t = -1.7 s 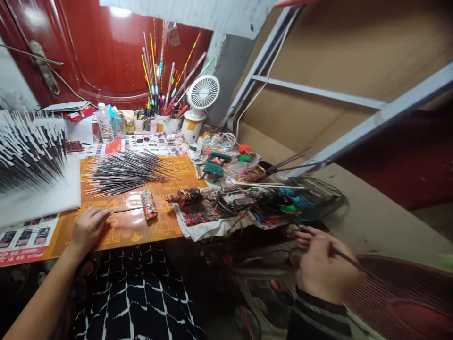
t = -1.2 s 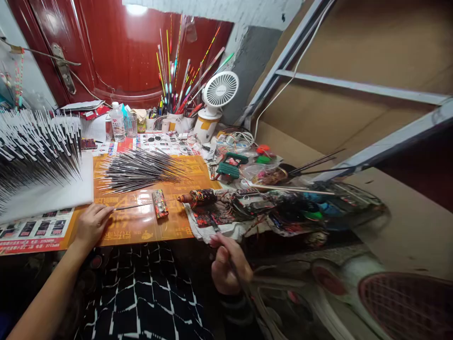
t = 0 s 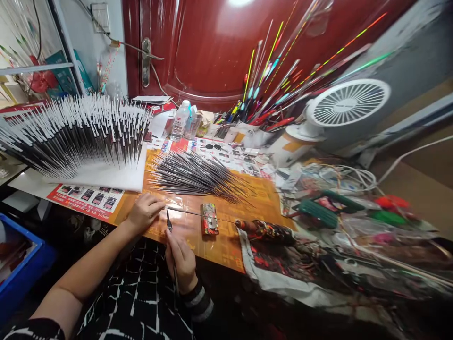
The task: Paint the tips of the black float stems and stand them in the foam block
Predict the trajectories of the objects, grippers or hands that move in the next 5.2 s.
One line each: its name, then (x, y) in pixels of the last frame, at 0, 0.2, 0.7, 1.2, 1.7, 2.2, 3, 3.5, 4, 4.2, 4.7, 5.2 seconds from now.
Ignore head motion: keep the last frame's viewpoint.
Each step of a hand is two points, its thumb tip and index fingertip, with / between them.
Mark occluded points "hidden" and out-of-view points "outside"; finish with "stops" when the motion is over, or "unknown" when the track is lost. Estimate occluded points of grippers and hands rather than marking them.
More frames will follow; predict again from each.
thin paint brush: (173, 251) (172, 251) (171, 251) (170, 250) (171, 250) (175, 252) (209, 264) stops
right hand: (169, 244)/(168, 233) (169, 243)/(167, 232) (168, 243)/(167, 231) (168, 243)/(167, 230) (168, 244)/(167, 232) (172, 246)/(170, 234) (203, 247)/(208, 238) (202, 246)/(206, 235) (204, 245)/(209, 234) (204, 245)/(210, 234) (202, 247)/(206, 236) (202, 246)/(206, 235)

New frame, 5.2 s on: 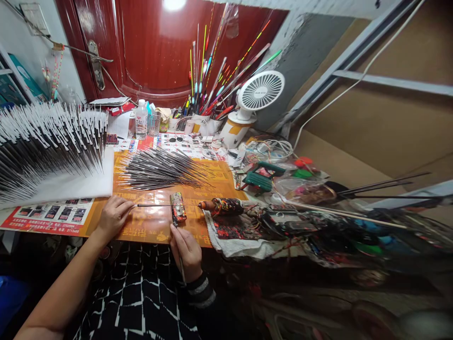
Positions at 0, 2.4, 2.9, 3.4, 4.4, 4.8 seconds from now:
thin paint brush: (178, 250) (181, 249) (183, 246) (185, 244) (191, 230) (192, 229)
black float stem: (152, 205) (34, 157) hidden hidden hidden hidden
black float stem: hidden hidden hidden (131, 191) (150, 203) (150, 203)
left hand: (132, 207)/(135, 205) (36, 147)/(41, 148) (132, 187)/(133, 189) (116, 193)/(117, 194) (129, 205)/(134, 203) (129, 205)/(134, 204)
right hand: (174, 237)/(173, 226) (176, 245)/(174, 236) unknown

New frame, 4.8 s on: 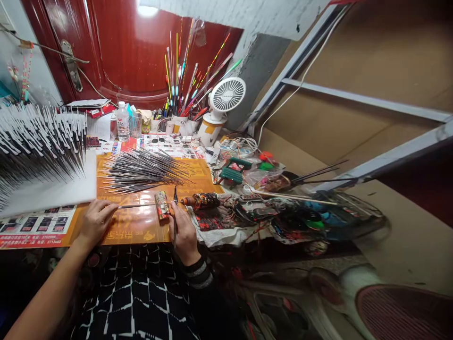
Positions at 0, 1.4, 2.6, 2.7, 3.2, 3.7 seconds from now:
thin paint brush: (176, 227) (133, 253) (132, 253) (133, 253) (165, 250) (164, 248)
right hand: (171, 219)/(174, 203) (131, 244)/(124, 235) (130, 244)/(123, 236) (131, 245)/(123, 236) (160, 239)/(157, 232) (159, 237)/(157, 228)

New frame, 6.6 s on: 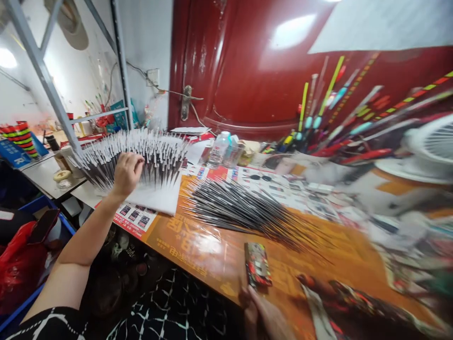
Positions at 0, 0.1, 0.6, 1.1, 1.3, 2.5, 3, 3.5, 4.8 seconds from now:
thin paint brush: (258, 307) (253, 310) (260, 312) (286, 325) (299, 320) (242, 300) (210, 284) (209, 285) (264, 316)
black float stem: hidden hidden hidden (211, 217) (219, 233) (223, 240) stops
left hand: (141, 161)/(144, 162) (169, 187)/(170, 187) (205, 216)/(204, 217) (190, 212)/(191, 215) (189, 222)/(192, 225) (197, 230)/(200, 231) stops
right hand: (246, 303)/(249, 290) (247, 300)/(249, 290) (251, 299)/(253, 287) (272, 309)/(276, 292) (287, 304)/(293, 287) (234, 286)/(238, 272) (206, 275)/(205, 260) (205, 274)/(205, 259) (255, 299)/(260, 287)

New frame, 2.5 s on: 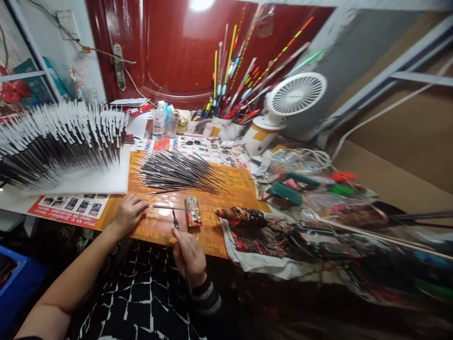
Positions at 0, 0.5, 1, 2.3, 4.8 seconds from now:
thin paint brush: (182, 251) (160, 249) (160, 250) (197, 255) hidden
black float stem: (167, 208) (167, 209) (167, 210) (167, 208) (50, 147)
left hand: (146, 207)/(149, 206) (146, 209)/(149, 209) (147, 209)/(149, 209) (146, 207)/(148, 207) (37, 137)/(46, 143)
right hand: (177, 242)/(177, 231) (158, 242)/(153, 232) (157, 242)/(153, 231) (192, 244)/(192, 236) unknown

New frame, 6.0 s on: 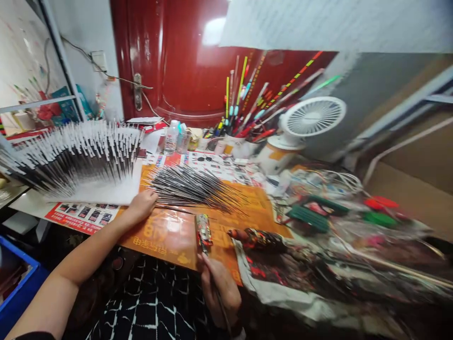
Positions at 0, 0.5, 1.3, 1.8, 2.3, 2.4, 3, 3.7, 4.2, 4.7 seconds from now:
thin paint brush: (211, 276) (225, 258) (219, 253) (185, 267) (168, 266) stops
black float stem: (173, 206) (180, 221) (175, 218) (177, 222) stops
left hand: (154, 202)/(155, 204) (166, 220)/(170, 219) (153, 216)/(156, 215) (158, 220)/(161, 220) stops
right hand: (205, 269)/(203, 259) (220, 251)/(222, 235) (214, 245)/(221, 227) (183, 260)/(182, 250) (166, 256)/(162, 246) stops

